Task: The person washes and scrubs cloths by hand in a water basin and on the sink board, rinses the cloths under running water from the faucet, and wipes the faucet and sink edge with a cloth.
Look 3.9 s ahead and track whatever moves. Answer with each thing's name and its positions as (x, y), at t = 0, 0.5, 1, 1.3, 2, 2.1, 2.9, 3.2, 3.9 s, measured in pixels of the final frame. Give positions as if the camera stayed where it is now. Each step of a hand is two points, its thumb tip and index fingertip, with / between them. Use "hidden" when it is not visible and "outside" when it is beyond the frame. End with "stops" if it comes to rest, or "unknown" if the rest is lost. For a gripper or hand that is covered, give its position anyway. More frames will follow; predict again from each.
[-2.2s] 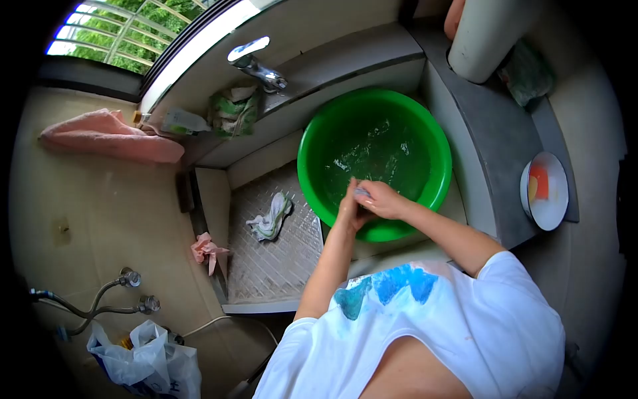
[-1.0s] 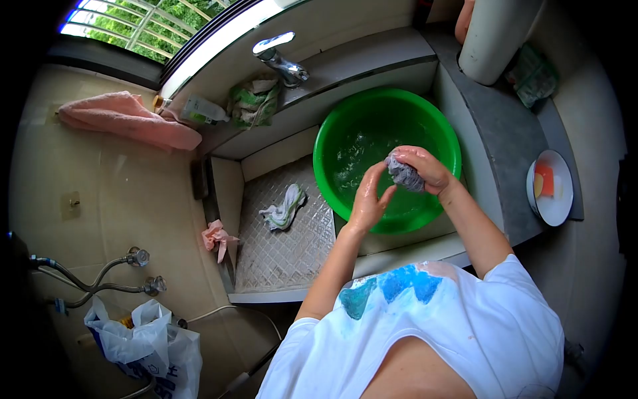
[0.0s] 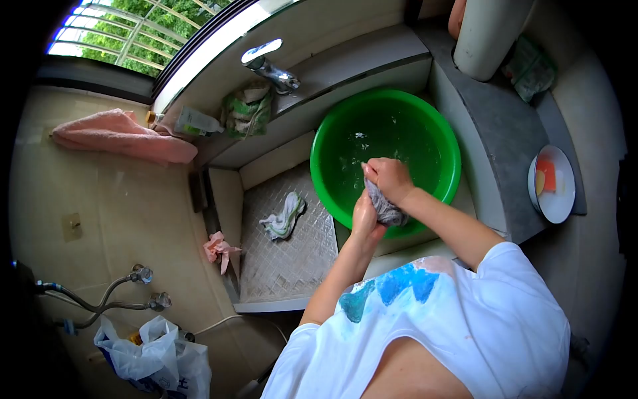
grey cloth with purple trim: (385, 204) (387, 199) (379, 212) (373, 198) (383, 156) (380, 160) (379, 167) (357, 189) (385, 167)
left hand: (367, 179)/(384, 175) (363, 180)/(383, 177) (363, 186)/(375, 182) (362, 188)/(370, 184) (375, 187)/(370, 175) (368, 183)/(366, 178) (351, 176)/(353, 176) (344, 178)/(357, 172) (361, 166)/(361, 179)
right hand: (363, 167)/(372, 172) (371, 154)/(381, 167) (356, 184)/(361, 180) (371, 180)/(376, 178) (391, 147)/(389, 136) (396, 159)/(398, 146) (396, 148)/(400, 146) (344, 208)/(343, 196) (397, 138)/(395, 142)

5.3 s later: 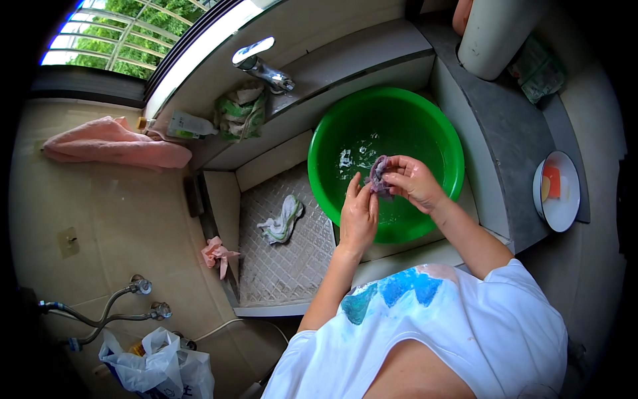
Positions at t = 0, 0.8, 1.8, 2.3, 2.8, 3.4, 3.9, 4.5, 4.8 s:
grey cloth with purple trim: (380, 177) (277, 238) (285, 261) (282, 263) (271, 267) (264, 262) (270, 262) (251, 266) (259, 288)
left hand: (374, 194)/(373, 181) (228, 245)/(229, 233) (297, 296)/(291, 292) (297, 297)/(290, 290) (290, 303)/(284, 296) (289, 301)/(286, 298) (292, 299)/(288, 296) (234, 292)/(237, 285) (246, 294)/(246, 286)
right hand: (385, 176)/(381, 164) (321, 196)/(318, 192) (288, 230)/(292, 225) (278, 256)/(274, 248) (264, 248)/(260, 241) (268, 284)/(272, 274) (264, 238)/(272, 230) (280, 219)/(269, 216) (244, 276)/(235, 268)

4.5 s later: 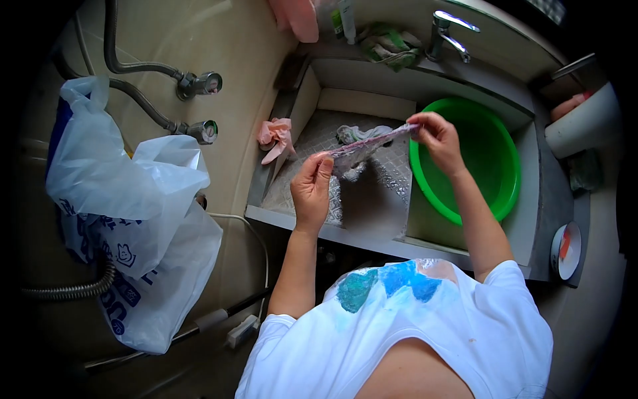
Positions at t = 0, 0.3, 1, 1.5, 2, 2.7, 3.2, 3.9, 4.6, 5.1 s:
grey cloth with purple trim: (363, 152) (388, 168) (370, 179) (367, 186) (366, 187) (369, 177) (375, 153) stops
left hand: (333, 164)/(336, 159) (376, 164)/(379, 157) (340, 189)/(342, 172) (368, 226)/(369, 211) (365, 220)/(365, 209) (368, 219)/(368, 206) (378, 164)/(376, 155) (381, 186)/(381, 172) (381, 179)/(376, 170) (379, 180)/(379, 166)
right hand: (415, 132)/(410, 122) (373, 149)/(368, 136) (385, 148)/(382, 156) (368, 161)/(376, 158) (361, 150)/(369, 153) (441, 136)/(436, 138) (460, 158)/(454, 160) (473, 173)/(470, 175) (484, 173)/(485, 173) (418, 162)/(413, 161)

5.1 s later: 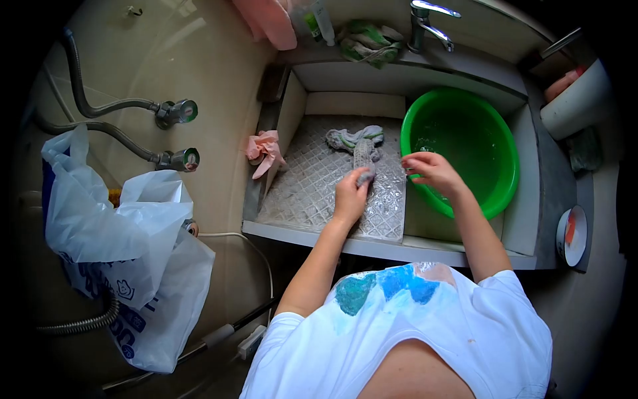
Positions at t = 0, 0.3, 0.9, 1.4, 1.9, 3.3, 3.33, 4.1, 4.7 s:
grey cloth with purple trim: (364, 160) (366, 172) (368, 178) (369, 176) (370, 172) (357, 187) (357, 183) (361, 173) (350, 177)
left hand: (371, 183)/(369, 169) (342, 170)/(342, 161) (353, 199)/(348, 184) (361, 217)/(361, 206) (372, 202)/(375, 188) (363, 215)/(362, 203) stops
right hand: (409, 161)/(404, 160) (467, 152)/(463, 152) (389, 172)/(386, 161) (413, 147)/(410, 139) (412, 148)/(404, 159) (339, 166)/(341, 162) (343, 159)/(346, 156) (433, 142)/(424, 150) (359, 169)/(368, 166)

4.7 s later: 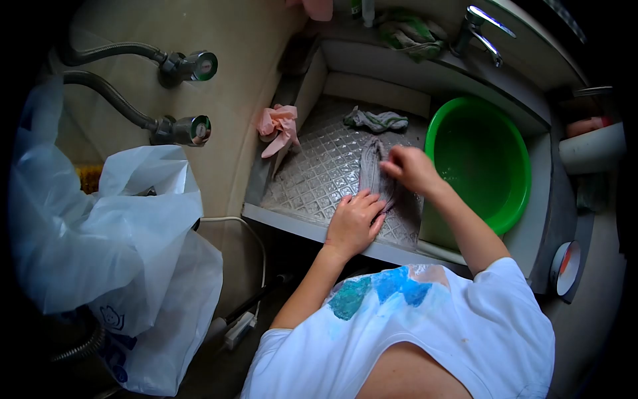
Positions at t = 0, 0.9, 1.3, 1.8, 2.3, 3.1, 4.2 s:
grey cloth with purple trim: (376, 174) (373, 181) (377, 177) (378, 175) (385, 171) (398, 165) (392, 164)
left hand: (383, 217)/(384, 203) (381, 213)/(382, 204) (381, 214)/(382, 204) (381, 212)/(380, 204) (382, 212)/(383, 203) (407, 198)/(410, 190) (408, 198)/(407, 182)
right hand: (384, 166)/(393, 164) (357, 151)/(362, 147) (370, 151)/(380, 145) (370, 134)/(378, 138) (487, 174)/(487, 175) (437, 182)/(423, 182) (487, 178)/(490, 181)

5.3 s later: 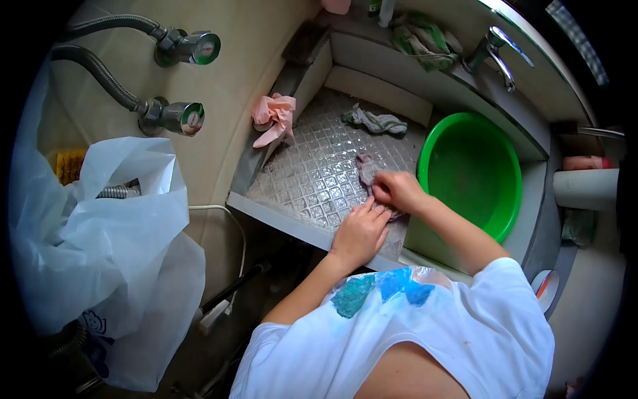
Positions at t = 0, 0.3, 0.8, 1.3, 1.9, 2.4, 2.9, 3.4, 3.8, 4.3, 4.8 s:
grey cloth with purple trim: (375, 183) (382, 181) (403, 193) (473, 199) (458, 191) (457, 193) (464, 195) (455, 179) (480, 187) (481, 185) (463, 195)
left hand: (385, 230)/(389, 213) (386, 225)/(388, 211) (384, 217)/(384, 213) (456, 206)/(461, 202) (459, 211)/(463, 200) (438, 169)/(450, 177) (463, 179)/(462, 180) (461, 191)/(460, 181) (486, 191)/(472, 165) (484, 180)/(480, 163) (464, 186)/(456, 184)
right hand: (376, 190)/(380, 186) (375, 142)/(381, 139) (415, 184)/(421, 176) (482, 198)/(488, 199) (471, 185)/(477, 182) (462, 210)/(467, 205) (472, 172)/(476, 173) (466, 193)/(471, 188) (494, 194)/(491, 192) (475, 191)/(442, 187) (457, 206)/(451, 197)

